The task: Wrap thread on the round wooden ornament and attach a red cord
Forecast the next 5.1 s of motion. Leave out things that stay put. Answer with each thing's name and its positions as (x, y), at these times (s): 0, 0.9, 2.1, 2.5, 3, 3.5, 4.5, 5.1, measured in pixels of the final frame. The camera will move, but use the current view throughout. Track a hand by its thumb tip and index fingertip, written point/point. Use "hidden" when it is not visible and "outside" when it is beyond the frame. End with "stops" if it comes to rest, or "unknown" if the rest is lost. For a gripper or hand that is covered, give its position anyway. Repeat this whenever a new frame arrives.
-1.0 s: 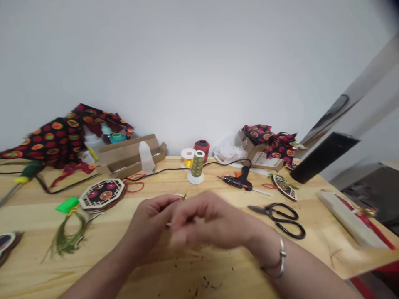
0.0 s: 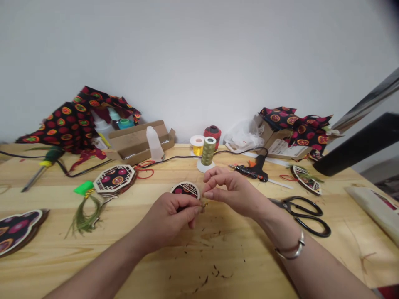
small green tassel with yellow loop: (201, 204) (209, 220) (209, 224) (210, 228) (211, 231) (211, 230) (213, 229) (213, 233)
left hand: (201, 207)/(198, 224) (208, 223)/(207, 235) (206, 225)/(196, 241) (208, 231)/(203, 243) (208, 233)/(207, 242) (207, 233)/(198, 245) (209, 232)/(205, 243) (210, 235)/(208, 247)
right hand: (203, 193)/(205, 196) (206, 211)/(204, 212) (205, 218)/(206, 226) (204, 209)/(203, 212) (202, 199)/(203, 203) (195, 214)/(201, 213) (194, 206)/(202, 211) (195, 198)/(201, 201)

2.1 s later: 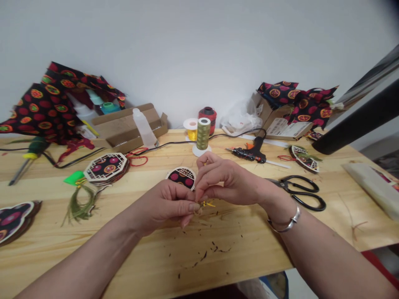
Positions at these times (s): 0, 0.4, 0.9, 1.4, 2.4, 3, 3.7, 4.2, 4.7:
small green tassel with yellow loop: (203, 205) (205, 209) (206, 211) (207, 210) (208, 210) (208, 213) (209, 212) (209, 213) (207, 206)
left hand: (201, 207)/(191, 222) (203, 211)/(198, 223) (203, 214)/(203, 222) (202, 214)/(193, 226) (204, 213)/(201, 223) (206, 216)/(204, 227) stops
right hand: (199, 199)/(200, 207) (198, 191)/(197, 194) (196, 181)/(197, 185) (189, 196)/(196, 195) (188, 189)/(196, 193) (188, 181)/(195, 184) (189, 185)/(202, 192) (186, 185)/(198, 191) (184, 189)/(194, 195)

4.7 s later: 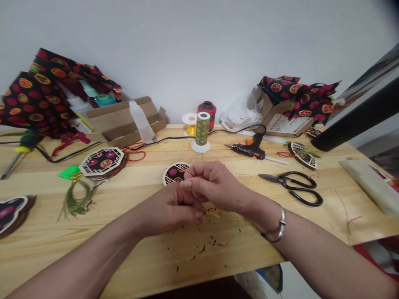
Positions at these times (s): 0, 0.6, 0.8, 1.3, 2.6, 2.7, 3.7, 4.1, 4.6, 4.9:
small green tassel with yellow loop: (206, 201) (204, 194) (198, 180) (185, 177) (192, 175) stops
right hand: (182, 183)/(192, 189) (194, 157)/(193, 164) (204, 146)/(197, 158) (187, 169)/(189, 174) (195, 172)/(190, 179) (197, 170)/(190, 177) (197, 164)/(195, 172) (199, 164)/(196, 172) (197, 165)/(195, 173) (197, 167)/(196, 175)

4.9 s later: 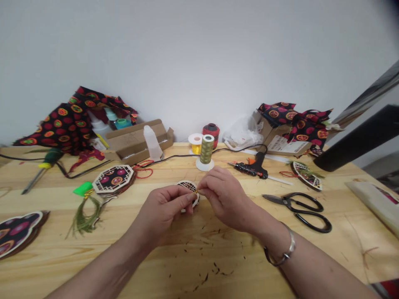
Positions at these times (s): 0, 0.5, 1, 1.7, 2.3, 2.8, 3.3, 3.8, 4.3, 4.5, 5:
small green tassel with yellow loop: (195, 194) (182, 175) (159, 176) (151, 185) (143, 193) stops
thin yellow thread piece: hidden (213, 179) (214, 182) (212, 180) (211, 179) (211, 174) (220, 172) (232, 183) (231, 186) stops
left hand: (197, 194)/(194, 206) (181, 180)/(184, 181) (159, 175)/(159, 182) (171, 177)/(174, 179) (201, 217)/(194, 228) (206, 232)/(197, 242) (204, 230)/(195, 241) (204, 228)/(195, 239) (203, 226)/(197, 238) (203, 225)/(197, 234) (203, 223)/(196, 233)
right hand: (203, 188)/(201, 195) (215, 169)/(213, 177) (227, 160)/(223, 164) (219, 168)/(217, 174) (220, 184)/(217, 185) (221, 181)/(216, 181) (227, 175)/(220, 173) (232, 169)/(235, 180) (231, 147)/(231, 155) (223, 132)/(218, 119) (212, 138)/(202, 126)

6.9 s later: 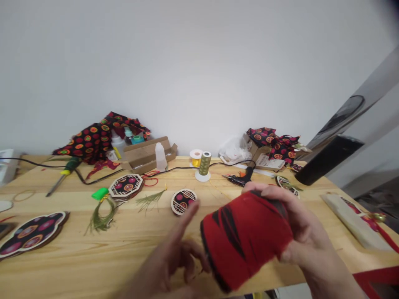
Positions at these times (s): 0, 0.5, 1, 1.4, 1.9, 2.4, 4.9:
large red thread spool: (246, 237) (329, 259) (312, 247) (288, 232) (230, 202) (222, 193) (210, 183)
right hand: (276, 245)/(264, 191) (329, 230)/(295, 233) (351, 263)/(317, 256) (309, 241)/(295, 240) (241, 211)/(235, 185) (229, 200)/(224, 180) (227, 182)/(221, 165)

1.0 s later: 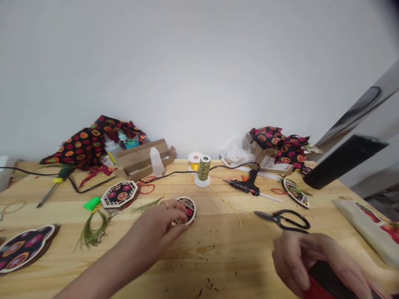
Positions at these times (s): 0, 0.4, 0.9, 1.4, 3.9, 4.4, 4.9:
thin yellow thread piece: (228, 205) (228, 205) (228, 205) (228, 205) (228, 205) (229, 205) (237, 245)
large red thread spool: (334, 287) (302, 265) (230, 218) (222, 205) (209, 192) stops
left hand: (186, 213)/(190, 223) (196, 189)/(197, 193) (164, 156)/(161, 162) (173, 189)/(180, 181) unknown
right hand: outside/(340, 297) (333, 287)/(312, 275) (243, 230)/(237, 198) (230, 212)/(224, 190) (228, 189)/(222, 169) (229, 163)/(228, 169) (234, 242)/(242, 258)

